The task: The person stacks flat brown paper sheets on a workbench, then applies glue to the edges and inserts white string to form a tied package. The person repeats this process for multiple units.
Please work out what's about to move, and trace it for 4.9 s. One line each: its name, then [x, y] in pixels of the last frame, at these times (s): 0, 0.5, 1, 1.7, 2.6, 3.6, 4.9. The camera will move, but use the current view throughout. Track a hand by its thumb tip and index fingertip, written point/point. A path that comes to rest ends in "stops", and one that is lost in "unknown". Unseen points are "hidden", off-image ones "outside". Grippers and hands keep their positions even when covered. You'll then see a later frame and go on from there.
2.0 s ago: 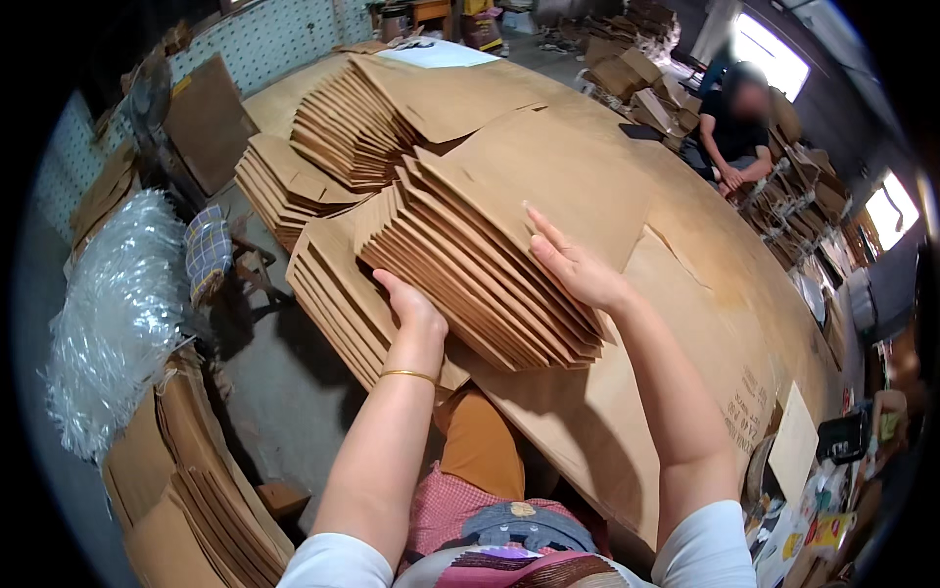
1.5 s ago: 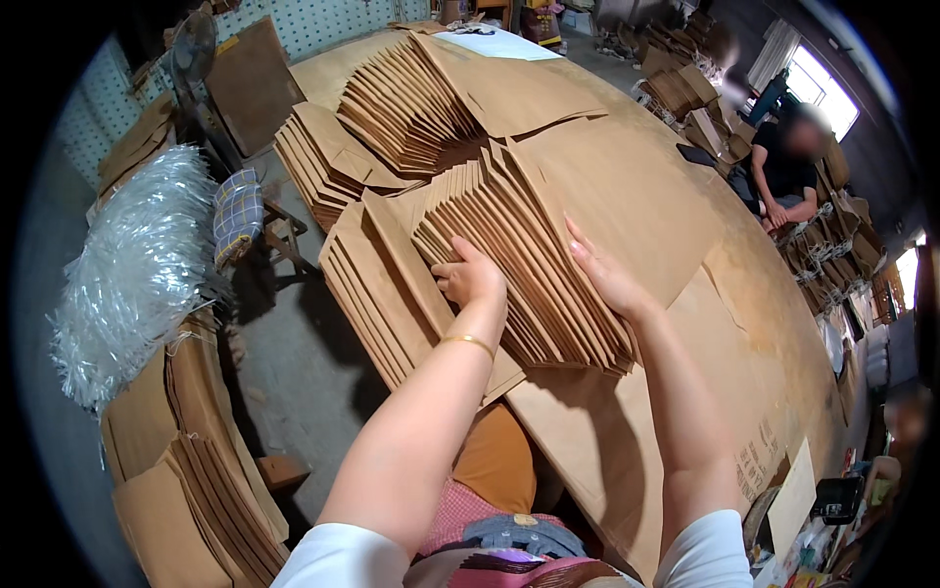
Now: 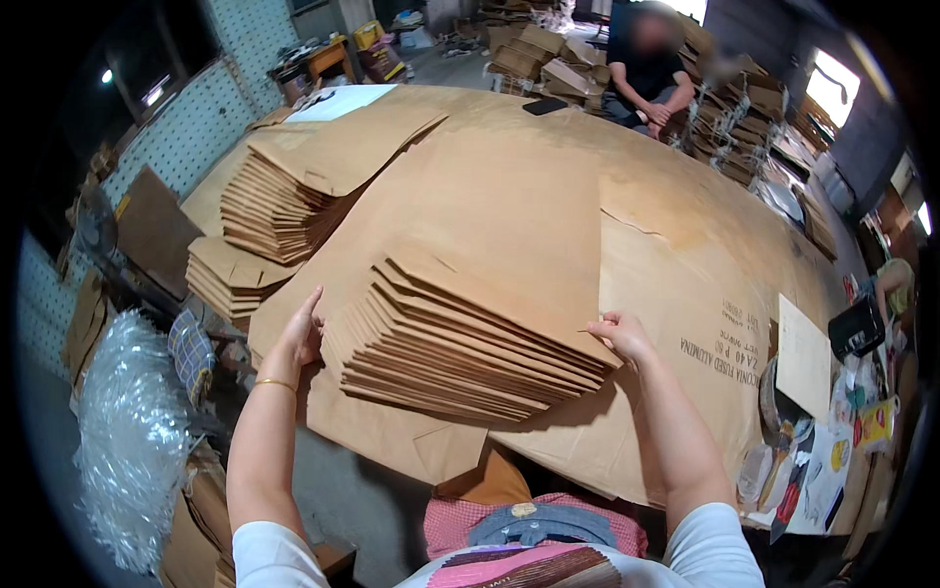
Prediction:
stack of brown paper bags: [485, 250] [492, 244] [493, 262] [490, 254] [448, 256] [676, 248] [701, 280]
left hand: [320, 284]/[340, 320] [377, 263]/[383, 283] [356, 275]/[370, 295] [388, 280]/[369, 285] [342, 301]/[332, 307] [607, 399]/[600, 399] [554, 178]/[623, 143]
right hand: [588, 325]/[593, 325] [583, 328]/[588, 340] [573, 345]/[584, 351] [564, 361]/[581, 348] [502, 332]/[532, 343] [793, 198]/[815, 207] [768, 392]/[787, 322]

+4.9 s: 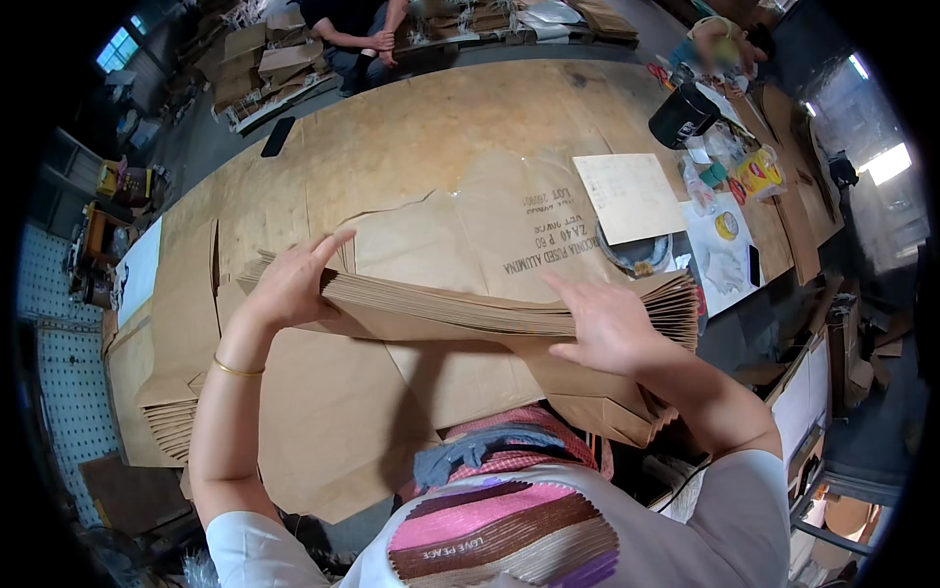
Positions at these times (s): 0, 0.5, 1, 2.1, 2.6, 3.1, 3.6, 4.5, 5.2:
stack of brown paper bags: [463, 312] [443, 298] [353, 138] [437, 212] [473, 225] [464, 199] [456, 196] [461, 213] [464, 222]
left hand: [327, 308]/[346, 237] [241, 335]/[239, 332] [145, 210]/[128, 191] [516, 313]/[511, 313] [466, 327]/[450, 293] [436, 227]/[406, 194] [396, 122]/[385, 111] [416, 353]/[414, 357] [425, 328]/[417, 339]
right hand: [563, 341]/[557, 276] [629, 350]/[623, 329] [488, 60]/[484, 53] [492, 277]/[489, 269] [521, 261]/[522, 244] [494, 167]/[492, 130] [460, 118]/[455, 96] [536, 358]/[531, 365] [566, 307]/[576, 301]

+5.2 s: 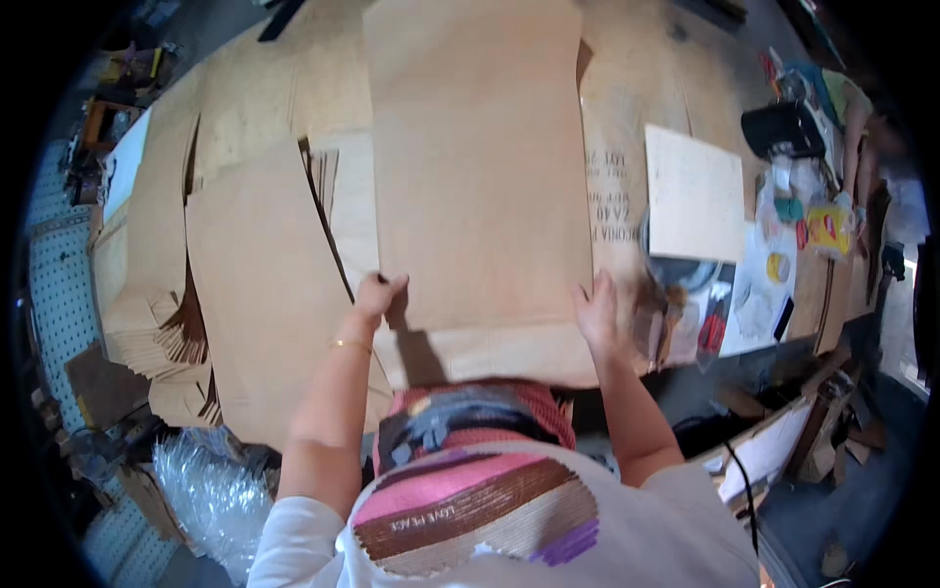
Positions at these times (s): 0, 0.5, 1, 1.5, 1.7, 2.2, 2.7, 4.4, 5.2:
stack of brown paper bags: [482, 169] [486, 130] [484, 75] [470, 66] stops
stack of brown paper bags: [264, 294] [264, 294] [264, 294] [264, 294] [264, 294] [276, 310] [268, 307] [289, 360] [305, 432]
left hand: [407, 276]/[396, 282] [407, 276]/[401, 280] [403, 199]/[397, 199] [368, 281]/[343, 259] [291, 365]/[264, 363] [254, 378]/[252, 377] [236, 355]/[227, 352] [274, 395]/[254, 390] [220, 426]/[208, 426]
right hand: [575, 296]/[589, 290] [574, 288]/[588, 282] [574, 211]/[582, 208] [573, 214]/[582, 202] [487, 318]/[488, 307] [382, 347]/[389, 338] [354, 357]/[373, 336] [369, 373]/[320, 306] [482, 402]/[476, 393]

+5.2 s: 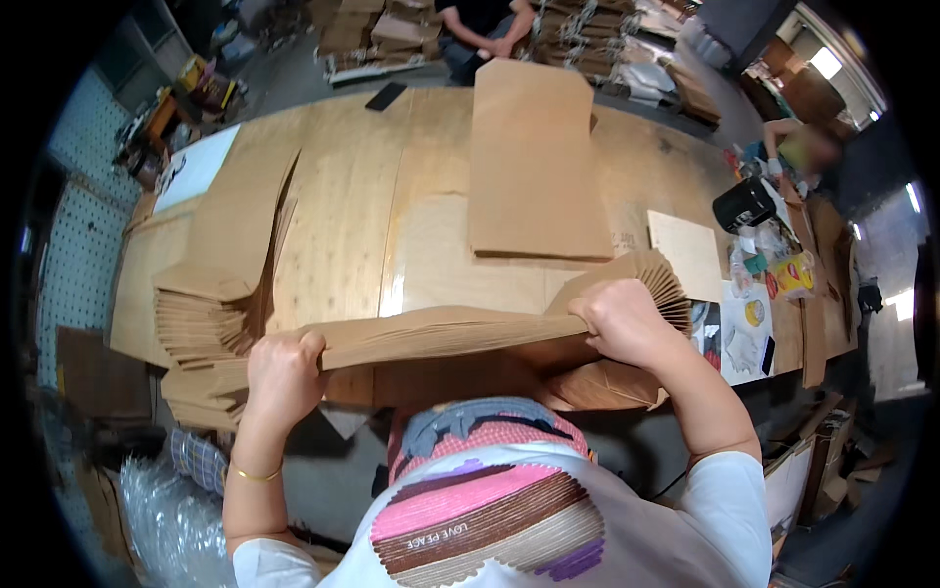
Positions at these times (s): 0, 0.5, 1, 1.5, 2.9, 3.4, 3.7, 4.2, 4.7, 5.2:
stack of brown paper bags: [463, 338] [459, 339] [528, 126] [526, 142] [540, 190] [533, 179] [535, 184] [513, 183] stops
stack of brown paper bags: [228, 250] [228, 250] [228, 250] [228, 250] [228, 250] [228, 250] [228, 250] [228, 250] [224, 258] [238, 266]
left hand: [323, 366]/[316, 356] [276, 388]/[275, 377] [284, 119]/[271, 97] [584, 280]/[575, 279] [464, 234]/[453, 249] [477, 237]/[460, 241] [483, 257]/[465, 247] [439, 355]/[433, 350] [251, 339]/[236, 343] [202, 362]/[220, 344]
right hand: [585, 334]/[584, 321] [615, 346]/[616, 336] [642, 119]/[643, 106] [601, 127]/[596, 115] [582, 220]/[591, 200] [528, 125]/[524, 94] [544, 124]/[532, 95] [583, 109]/[473, 153] [307, 300]/[291, 291] [229, 294]/[235, 284]

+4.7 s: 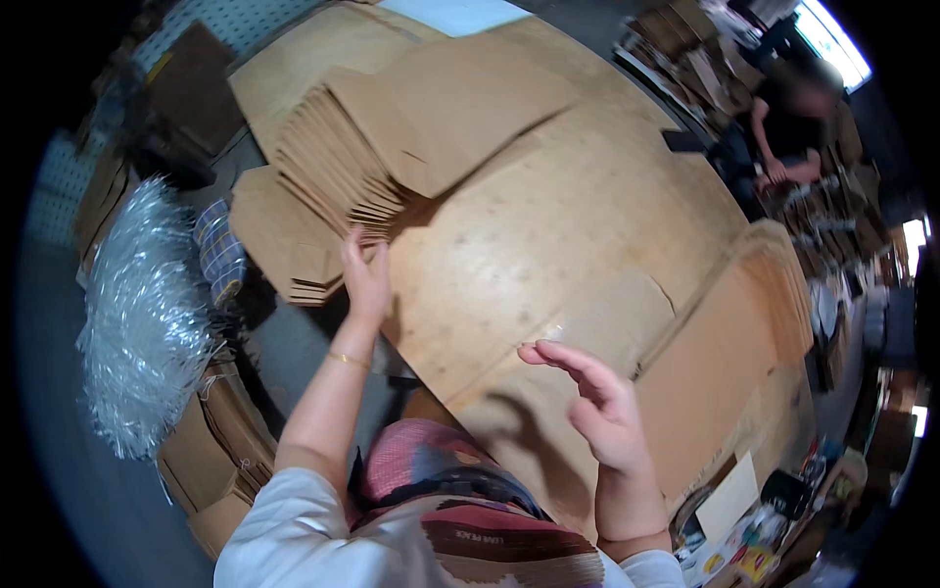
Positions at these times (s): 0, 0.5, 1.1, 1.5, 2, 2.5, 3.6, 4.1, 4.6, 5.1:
stack of brown paper bags: [419, 125] [420, 137] [433, 132] [483, 228] [492, 264] [484, 260] [460, 268] [449, 260] [518, 273] [534, 378]
left hand: [382, 245]/[360, 228] [301, 194]/[333, 190] [335, 176]/[344, 178] [458, 410]/[472, 401] [358, 263]/[358, 269] [395, 302]/[393, 303] [371, 294]/[370, 290] [358, 290]/[358, 298] [416, 315]/[419, 306] [513, 398]/[521, 384]
right hand: [562, 403]/[539, 351] [408, 192]/[419, 180] [415, 150]/[421, 164] [532, 330]/[529, 310] [552, 322]/[579, 315] [529, 341]/[557, 329] [510, 327]/[522, 326] [497, 331]/[519, 322] [600, 286]/[610, 279] [615, 435]/[676, 389]

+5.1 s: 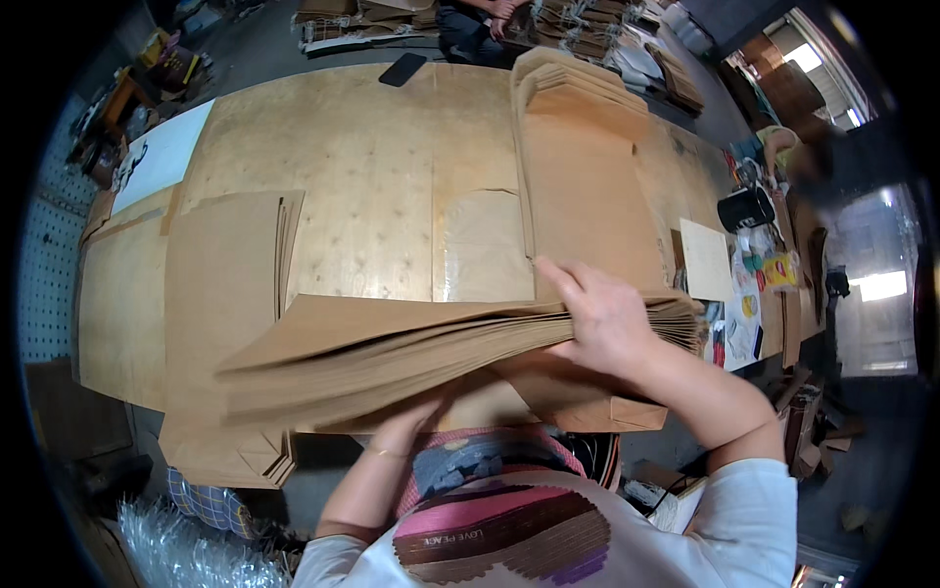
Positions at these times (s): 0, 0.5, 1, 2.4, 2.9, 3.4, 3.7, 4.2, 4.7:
stack of brown paper bags: [463, 353] [473, 342] [486, 379] [508, 398] [604, 359] [742, 141] [588, 236] [573, 248] [583, 243]
left hand: [464, 382]/[460, 364] [315, 353]/[311, 334] [337, 394]/[345, 371] [313, 368]/[328, 372] [285, 396]/[251, 330] [794, 310]/[801, 260] [604, 368]/[601, 359] [600, 372]/[595, 371] [601, 364]/[600, 363]
right hand: [545, 342]/[549, 268] [575, 358]/[579, 321] [618, 388]/[619, 352] [650, 413]/[651, 395] [734, 350]/[732, 331] [738, 62]/[732, 59] [637, 195]/[630, 177] [615, 297]/[623, 297] [614, 291]/[619, 294]

